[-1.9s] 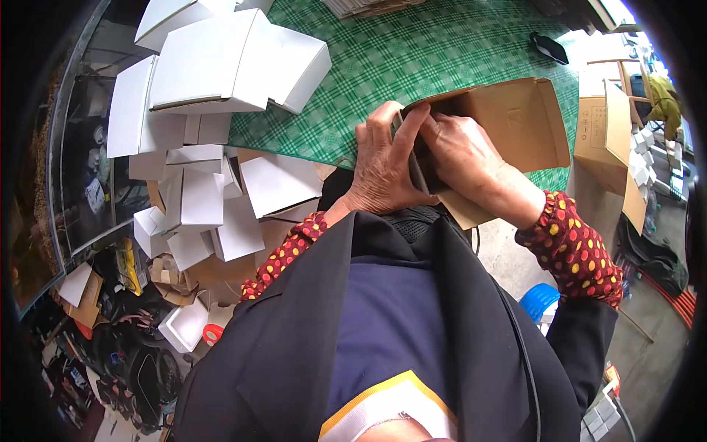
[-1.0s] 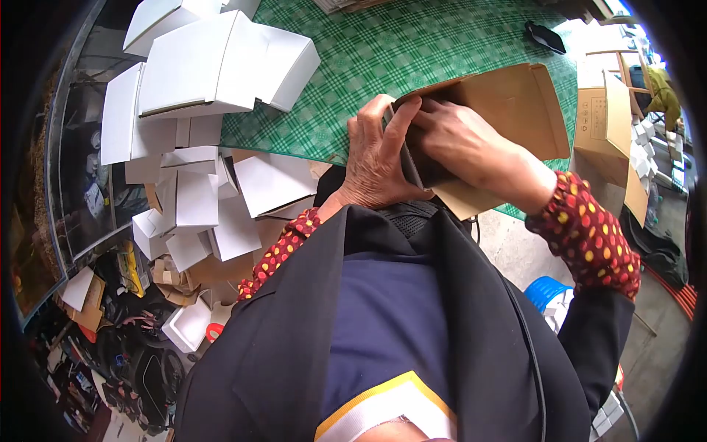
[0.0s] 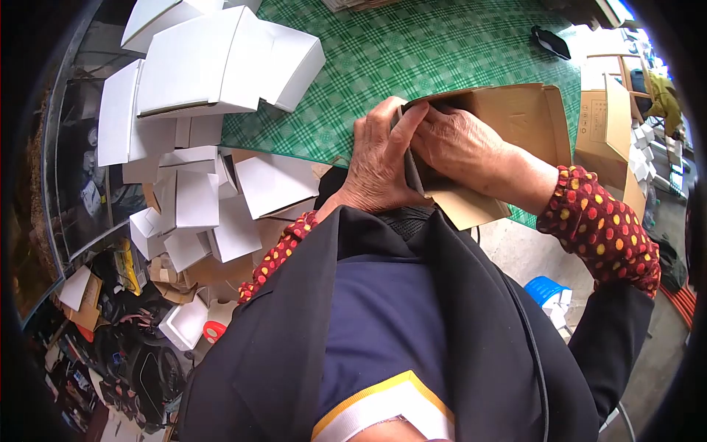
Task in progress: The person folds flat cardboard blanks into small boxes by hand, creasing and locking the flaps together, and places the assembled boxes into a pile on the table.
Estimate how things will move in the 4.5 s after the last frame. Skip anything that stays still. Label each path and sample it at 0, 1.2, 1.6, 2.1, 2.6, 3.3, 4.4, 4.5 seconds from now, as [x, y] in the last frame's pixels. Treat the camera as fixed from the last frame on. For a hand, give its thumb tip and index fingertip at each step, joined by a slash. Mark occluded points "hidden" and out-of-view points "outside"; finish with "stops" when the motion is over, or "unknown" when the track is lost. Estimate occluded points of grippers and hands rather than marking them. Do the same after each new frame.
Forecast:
small white cardboard box: [470, 152] [468, 149] [471, 148] [468, 138] [467, 143] [465, 137] stops
left hand: [425, 193]/[430, 107] [427, 189]/[429, 105] [429, 193]/[423, 100] [449, 199]/[451, 78] [448, 162]/[459, 83] [439, 194]/[445, 97] [458, 182]/[452, 95] [457, 180]/[450, 94]
right hand: [422, 141]/[401, 123] [446, 155]/[440, 149] [454, 161]/[442, 153] [542, 229]/[584, 206] [496, 198]/[561, 159] [444, 185]/[447, 144] [461, 182]/[467, 135] [459, 181]/[464, 136]

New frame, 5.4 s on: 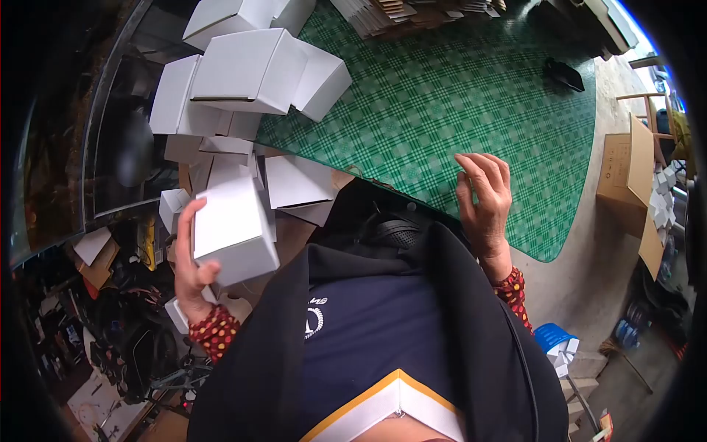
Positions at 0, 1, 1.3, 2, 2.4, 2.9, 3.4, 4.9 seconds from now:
small white cardboard box: [234, 230] [181, 241] [179, 226] [176, 206] [188, 187] stops
small white cardboard box: hidden hidden outside outside outside outside [469, 8] [485, 155]
left hand: [220, 265]/[206, 202] [156, 265]/[168, 244] [156, 249]/[164, 234] [153, 217]/[149, 210] [154, 211]/[141, 203] [207, 163]/[198, 139] [446, 101]/[388, 5] [441, 134]/[447, 123]
right hand: [461, 176]/[459, 156] outside outside outside outside outside [540, 85]/[557, 56] [532, 178]/[540, 161]

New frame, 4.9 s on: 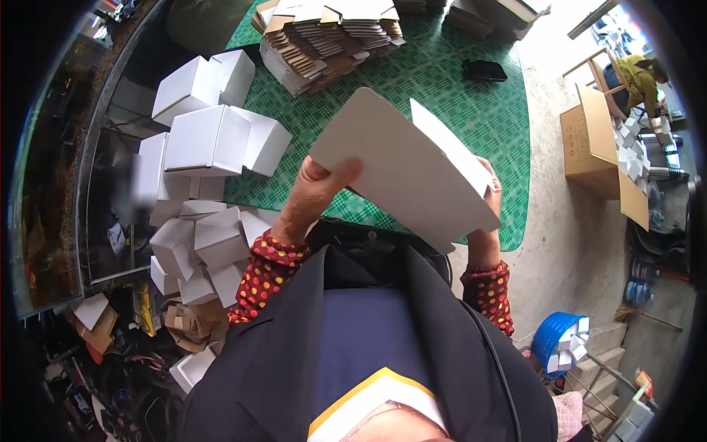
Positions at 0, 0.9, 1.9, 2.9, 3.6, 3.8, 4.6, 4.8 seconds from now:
small white cardboard box: [407, 168] [416, 179] [414, 164] stops
left hand: [354, 162]/[360, 151] [404, 217]/[390, 202] [387, 201]/[382, 171] [409, 203]/[413, 170] [400, 198]/[407, 184] [396, 191]/[414, 196] [388, 178]/[413, 192] [383, 178]/[409, 176]
right hand: [464, 175]/[468, 158] [463, 207]/[467, 165] [437, 190]/[445, 153] [441, 194]/[444, 167] [482, 190]/[453, 177] [506, 185]/[463, 176] [498, 198]/[466, 198] [496, 198]/[479, 197]

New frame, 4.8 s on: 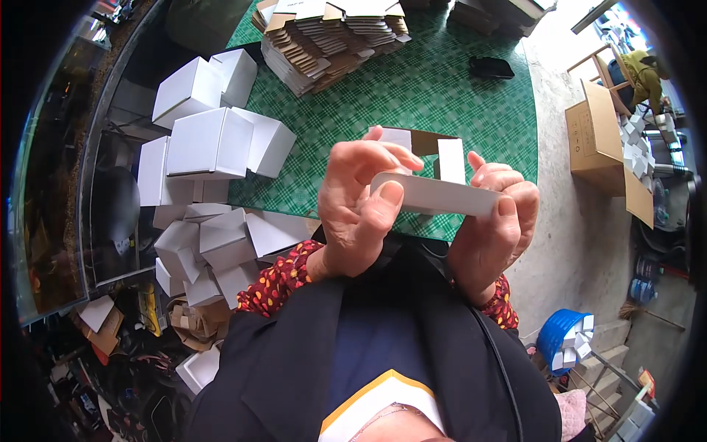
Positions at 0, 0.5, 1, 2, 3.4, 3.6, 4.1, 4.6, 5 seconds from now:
small white cardboard box: [425, 175] [430, 173] [428, 174] [425, 173] [417, 173] [416, 174] [421, 188] [409, 210] [405, 201]
left hand: [394, 188]/[421, 186] [407, 184]/[410, 158] [399, 186]/[415, 159] [397, 135]/[398, 132] [384, 129]/[390, 130] [384, 127]/[391, 126] [424, 209]/[419, 149] [414, 245]/[392, 172] [418, 243]/[402, 186]
right hand: [508, 208]/[491, 206] [503, 178]/[478, 157] [515, 208]/[459, 154] [458, 159]/[475, 133] [468, 139]/[450, 140] [466, 135]/[445, 139] [460, 151]/[444, 148] [445, 169]/[440, 168] [452, 192]/[447, 183]

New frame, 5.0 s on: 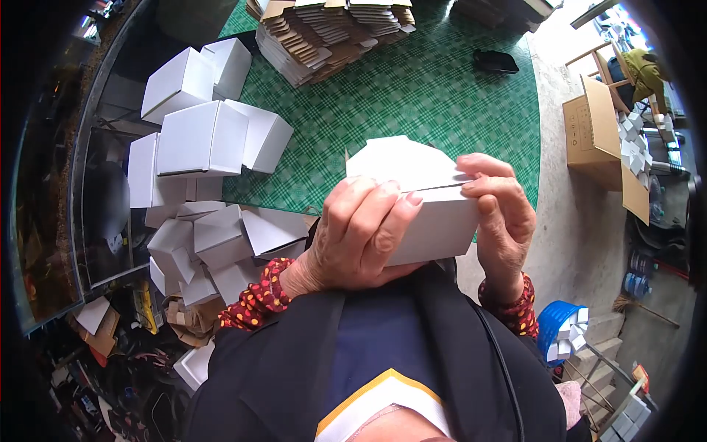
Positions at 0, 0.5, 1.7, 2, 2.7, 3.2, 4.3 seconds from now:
small white cardboard box: [414, 204] [410, 201] [385, 208] [387, 207] [386, 207] [398, 180] [448, 167]
left hand: [425, 246]/[413, 190] [426, 243]/[412, 187] [349, 224]/[373, 203] [355, 245]/[371, 206] [358, 239]/[375, 213] [378, 252]/[380, 215] [408, 209]/[412, 166]
right hand: [465, 197]/[459, 187] [468, 199]/[463, 187] [427, 226]/[421, 201] [433, 230]/[421, 193] [429, 223]/[415, 187] [450, 220]/[459, 157] unknown

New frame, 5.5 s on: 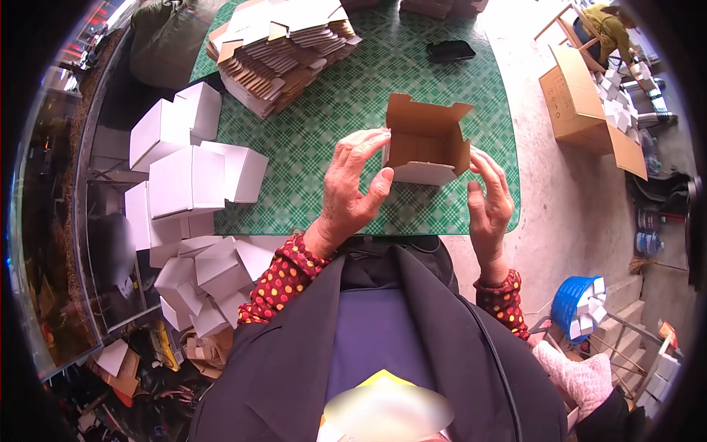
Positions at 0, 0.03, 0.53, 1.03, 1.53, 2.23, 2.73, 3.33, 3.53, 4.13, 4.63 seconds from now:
small white cardboard box: [425, 140] [424, 139] [402, 152] [397, 154] [397, 159] stops
left hand: [390, 174]/[393, 137] [390, 172]/[393, 136] [376, 183]/[364, 139] [376, 173]/[353, 114] [370, 171]/[367, 135] [377, 179]/[380, 123] [362, 157]/[382, 140] [380, 156]/[381, 136] [380, 156]/[380, 127] [378, 157]/[382, 124] unknown
right hand: [467, 187]/[468, 159] [466, 186]/[468, 157] [442, 177]/[449, 140] [433, 176]/[456, 118] [429, 177]/[433, 142] [444, 171]/[420, 140] [434, 157]/[413, 143] [410, 149]/[406, 142] [411, 149]/[407, 141] [403, 185]/[399, 182] [395, 182]/[397, 185]

